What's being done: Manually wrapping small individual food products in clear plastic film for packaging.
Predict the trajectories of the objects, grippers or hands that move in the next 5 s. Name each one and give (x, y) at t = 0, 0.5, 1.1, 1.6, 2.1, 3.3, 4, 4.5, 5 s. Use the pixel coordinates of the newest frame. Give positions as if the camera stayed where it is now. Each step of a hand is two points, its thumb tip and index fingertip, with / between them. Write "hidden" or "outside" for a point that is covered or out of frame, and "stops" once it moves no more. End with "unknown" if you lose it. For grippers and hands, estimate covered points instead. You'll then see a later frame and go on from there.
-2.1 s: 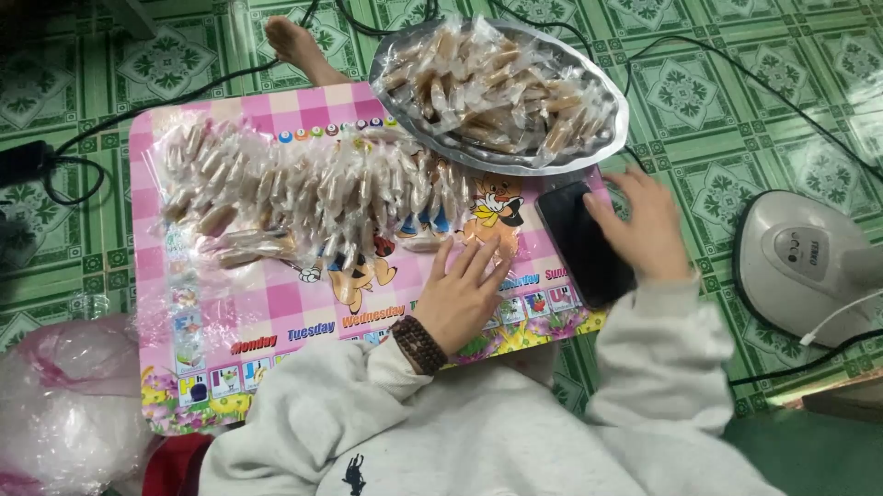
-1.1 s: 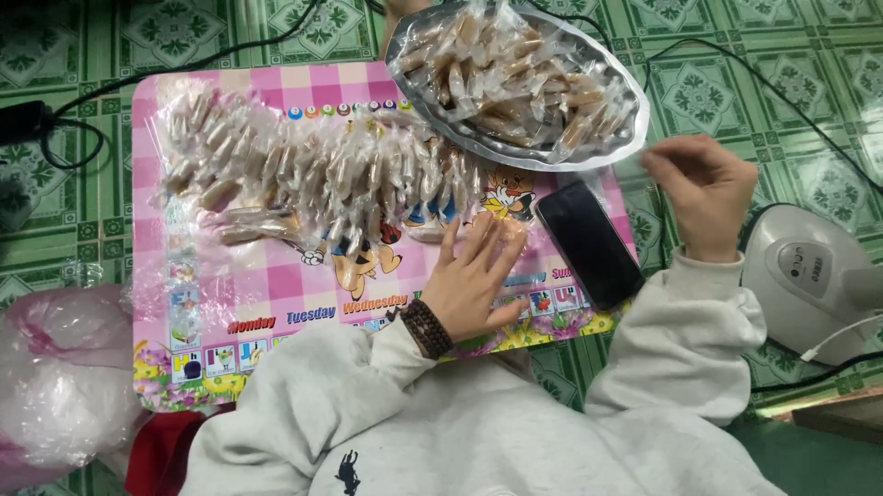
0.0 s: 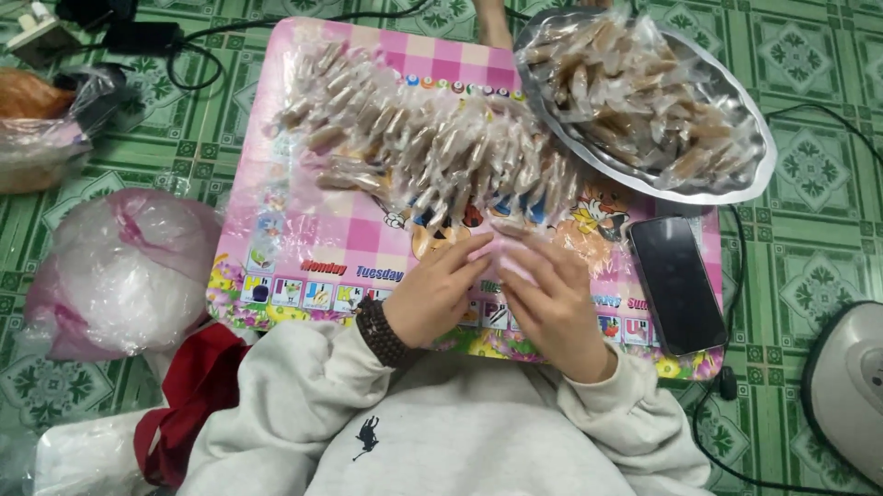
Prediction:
brown candy stick: hidden hidden (600, 115) hidden hidden (531, 183) (534, 184) (500, 262) (505, 256)
left hand: (459, 285)/(495, 256) (462, 286)/(489, 264) (468, 281)/(491, 259) (690, 324)/(688, 270) (598, 339)/(612, 290) (529, 189)/(534, 170) (529, 182)/(534, 175) (492, 256)/(488, 258) (485, 259)/(500, 241)
right hand: (502, 285)/(496, 269) (587, 250)/(580, 231) (598, 123)/(598, 115) unknown

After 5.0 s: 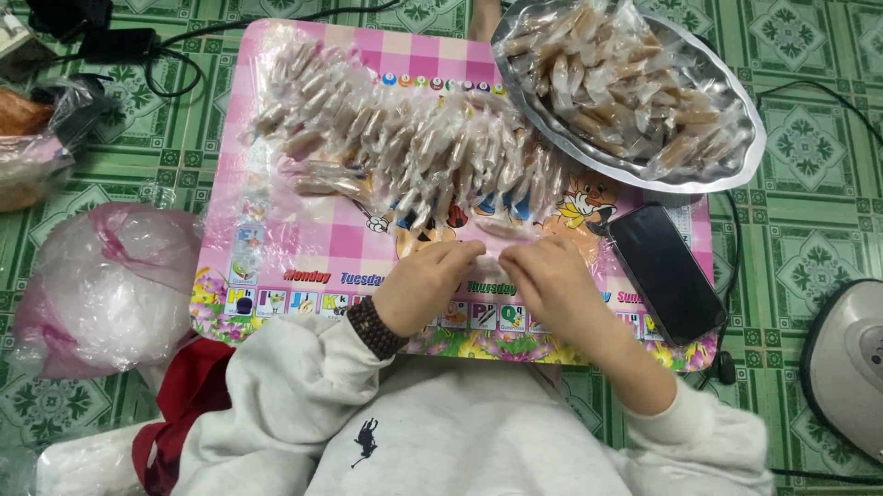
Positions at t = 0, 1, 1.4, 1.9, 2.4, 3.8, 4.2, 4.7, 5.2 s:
clear plastic film sheet: (488, 263) (475, 248) (476, 240) (475, 240) (477, 243) (497, 187) stops
brown candy stick: (490, 258) (476, 247) (477, 241) (476, 241) (478, 244) (497, 189) stops
left hand: (470, 262)/(483, 243) (470, 255)/(466, 253) (464, 250)/(471, 229) (466, 240)/(469, 232) (465, 246)/(469, 243) (495, 202)/(493, 172) (495, 204)/(490, 171) (494, 199)/(500, 176) (475, 214)/(492, 152)
right hand: (504, 265)/(498, 257) (483, 258)/(480, 246) (487, 251)/(480, 238) (482, 248)/(480, 232) (486, 257)/(483, 243) (520, 190)/(514, 186) (515, 199)/(517, 165) (513, 204)/(524, 165) (508, 205)/(521, 161)

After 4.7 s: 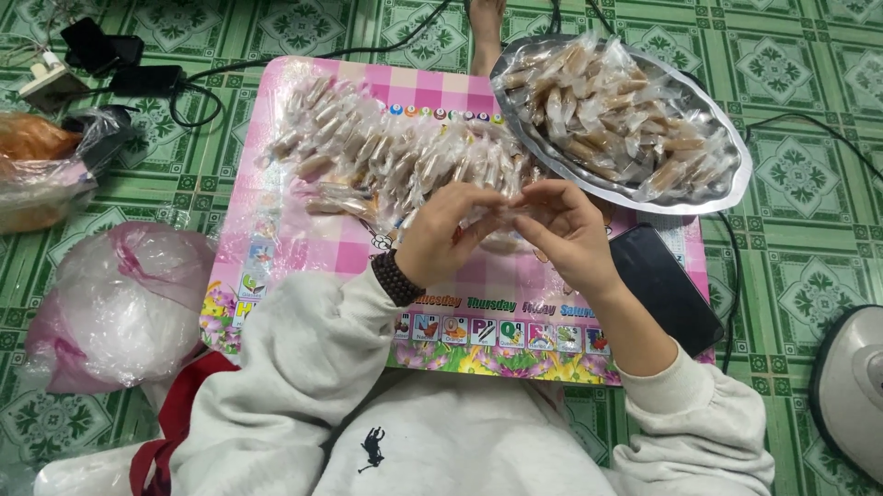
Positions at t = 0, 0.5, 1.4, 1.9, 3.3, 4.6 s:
brown candy stick: (508, 205) (506, 211) (447, 244) (462, 257) (466, 272) (465, 268)
left hand: (500, 219)/(505, 198) (481, 233)/(498, 177) (453, 315)/(450, 304) (455, 343)/(456, 315) (455, 277)/(460, 269) (458, 277)/(463, 262)
right hand: (517, 224)/(528, 190) (513, 226)/(524, 185) (465, 255)/(456, 235) (468, 260)/(462, 250) (480, 278)/(472, 269) (471, 279)/(468, 271)

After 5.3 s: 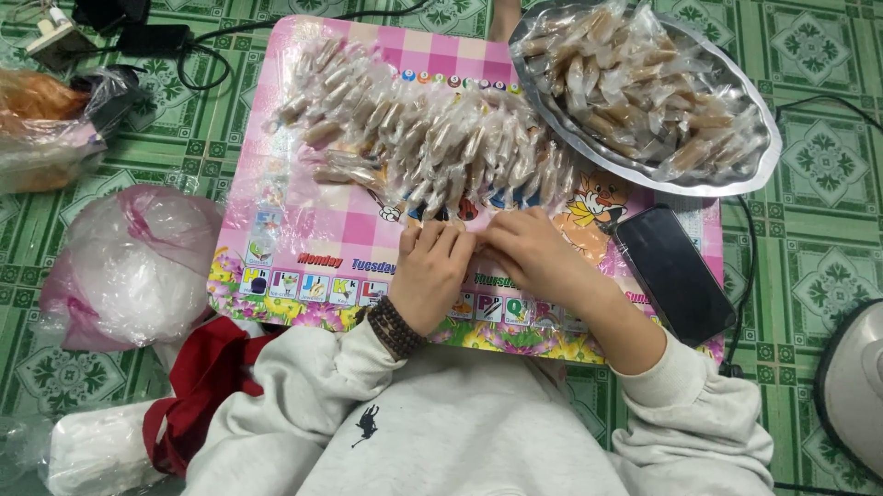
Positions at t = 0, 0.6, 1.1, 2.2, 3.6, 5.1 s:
brown candy stick: (477, 241) (475, 241) (471, 237) (491, 219) (519, 190) (534, 207)
left hand: (468, 242)/(472, 241) (465, 240)/(468, 237) (462, 226)/(458, 227) (469, 232)/(473, 224) (525, 202)/(509, 194) (511, 207)/(526, 196)
right hand: (483, 252)/(480, 249) (480, 250)/(486, 246) (477, 240)/(481, 235) (513, 224)/(491, 208) (536, 200)/(519, 185) (553, 191)/(540, 220)

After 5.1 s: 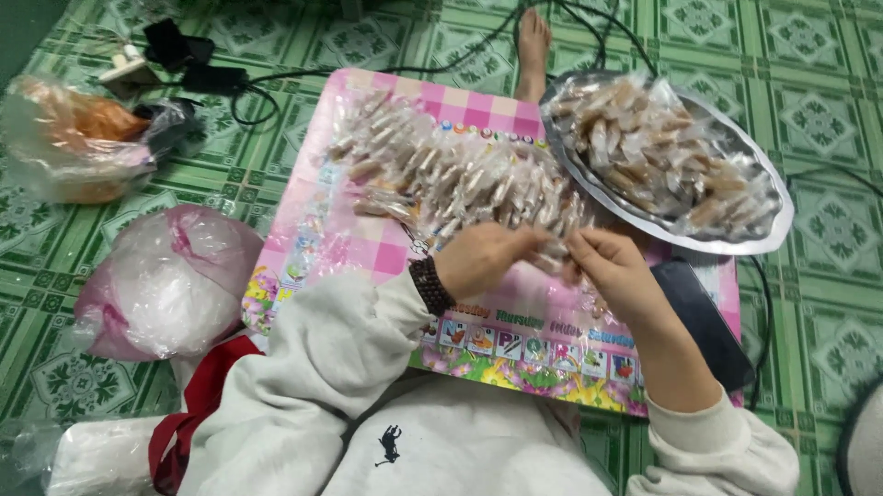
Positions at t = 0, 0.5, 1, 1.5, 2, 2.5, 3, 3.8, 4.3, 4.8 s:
brown candy stick: (555, 249) (543, 238) (554, 241) (549, 248) (551, 246) (543, 248) (552, 256) (554, 247) (481, 176) (464, 168)
left hand: (533, 249)/(547, 239) (526, 235)/(537, 229) (536, 250)/(544, 236) (529, 244)/(529, 248) (537, 252)/(543, 228) (529, 245)/(532, 243) (542, 274)/(549, 256) (538, 261)/(545, 234) (525, 196)/(509, 154) (487, 179)/(484, 176)
right hand: (573, 236)/(560, 263) (560, 244)/(549, 226) (568, 232)/(558, 241) (566, 240)/(556, 237) (568, 235)/(565, 248) (553, 242)/(555, 258) (569, 241)/(567, 252) (571, 229)/(565, 267) (540, 313)/(533, 290) (527, 277)/(526, 248)

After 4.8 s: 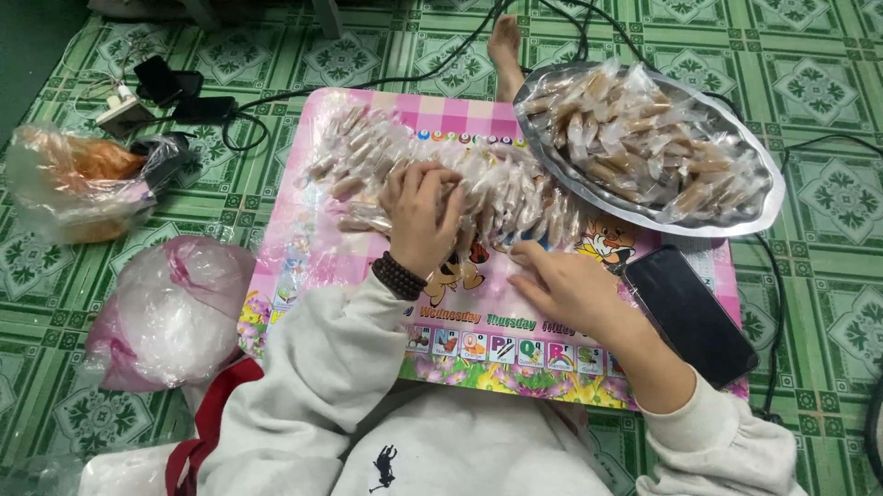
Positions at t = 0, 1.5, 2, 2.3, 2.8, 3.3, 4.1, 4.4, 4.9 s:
film-wrapped brown candy stick: hidden (532, 254) (536, 260) (526, 261) (466, 192) hidden hidden hidden hidden
left hand: (462, 187)/(460, 184) (519, 263)/(530, 240) (521, 271)/(537, 245) (503, 249)/(517, 270) (469, 190)/(470, 177) (379, 226)/(384, 194) (480, 320)/(476, 301) (517, 256)/(516, 253) (522, 272)/(522, 268)
right hand: (515, 280)/(513, 251) (551, 234)/(540, 261) (557, 229)/(548, 270) (549, 242)/(530, 243) (529, 246)/(528, 248) (491, 316)/(487, 298) (567, 236)/(576, 234) (656, 191)/(657, 182) (627, 195)/(644, 170)

